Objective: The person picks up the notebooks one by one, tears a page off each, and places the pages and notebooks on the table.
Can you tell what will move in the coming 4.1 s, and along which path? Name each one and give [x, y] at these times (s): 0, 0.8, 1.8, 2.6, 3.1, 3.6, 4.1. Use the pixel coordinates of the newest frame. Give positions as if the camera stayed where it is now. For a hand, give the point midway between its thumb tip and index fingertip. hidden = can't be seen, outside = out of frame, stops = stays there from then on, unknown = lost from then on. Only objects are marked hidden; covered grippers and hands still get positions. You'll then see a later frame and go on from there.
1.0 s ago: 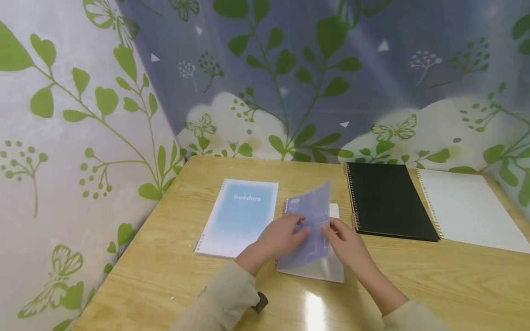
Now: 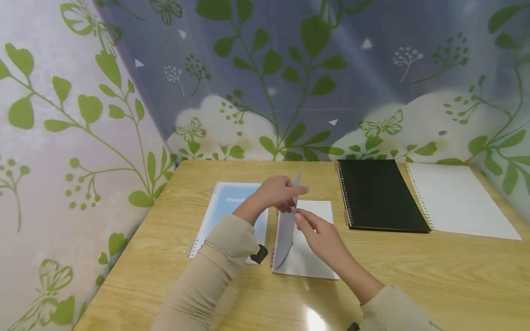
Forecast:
purple spiral notebook: [301, 239] [297, 237] [279, 234] stops
left hand: [298, 193] [276, 189] [235, 207] [232, 215] [232, 216] [233, 214] [245, 213]
right hand: [294, 210] [311, 217] [323, 222] [323, 223] [324, 222] stops

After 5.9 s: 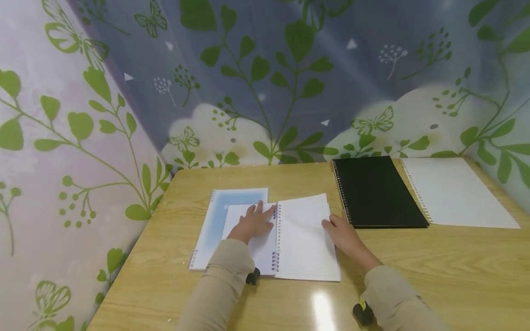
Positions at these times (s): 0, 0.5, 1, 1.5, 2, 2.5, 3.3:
right hand: [324, 222] [324, 222] [320, 220] [326, 245] [329, 246] [331, 248] [332, 250]

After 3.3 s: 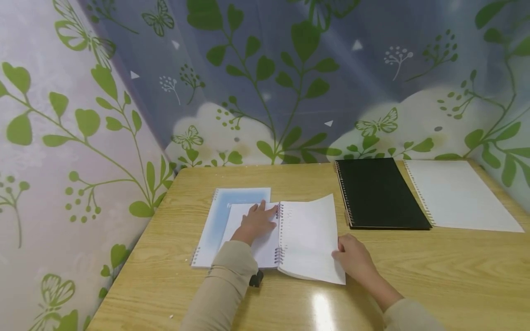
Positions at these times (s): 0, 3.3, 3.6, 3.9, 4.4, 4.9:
small white lined page: [311, 239] [506, 284] stops

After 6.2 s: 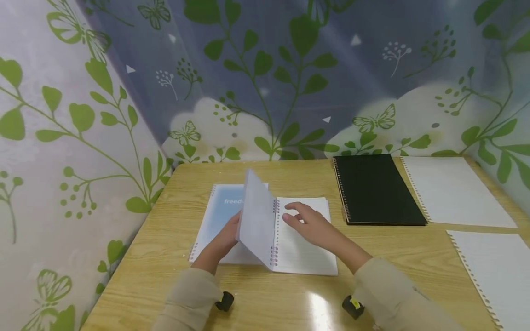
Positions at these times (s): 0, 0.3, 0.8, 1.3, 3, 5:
purple spiral notebook: [285, 234] [295, 236] [302, 235] [303, 230] [312, 230] [312, 230]
left hand: [254, 204] [270, 207] [283, 214] [289, 227] [312, 186] [347, 214]
right hand: [284, 208] [281, 195] [291, 192] [319, 207] [414, 190] [410, 207]

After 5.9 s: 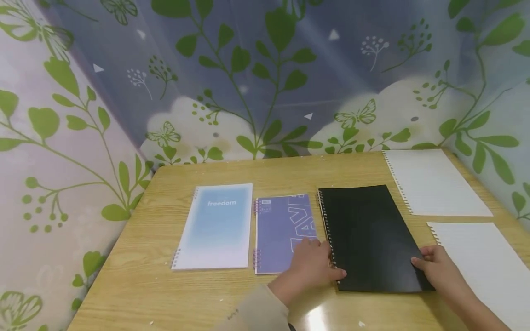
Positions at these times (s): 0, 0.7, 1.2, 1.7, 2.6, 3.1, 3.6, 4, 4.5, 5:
black spiral notebook: [371, 237] [367, 238] [370, 240] [363, 236] [355, 242] [343, 242] [327, 242] [324, 242] stops
left hand: [332, 260] [338, 254] [337, 254] [334, 203] [307, 190] [293, 193] [277, 196] [259, 202] [255, 221] [275, 216]

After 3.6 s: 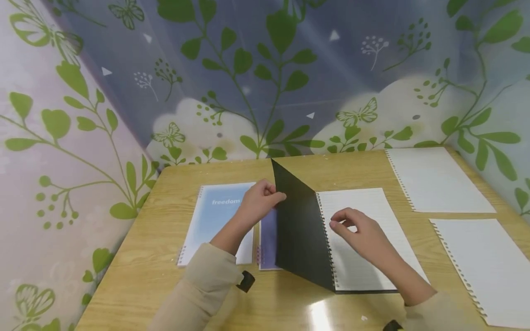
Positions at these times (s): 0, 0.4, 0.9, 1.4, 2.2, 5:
left hand: [280, 194] [262, 200] [258, 219] [278, 213] [315, 211] unknown

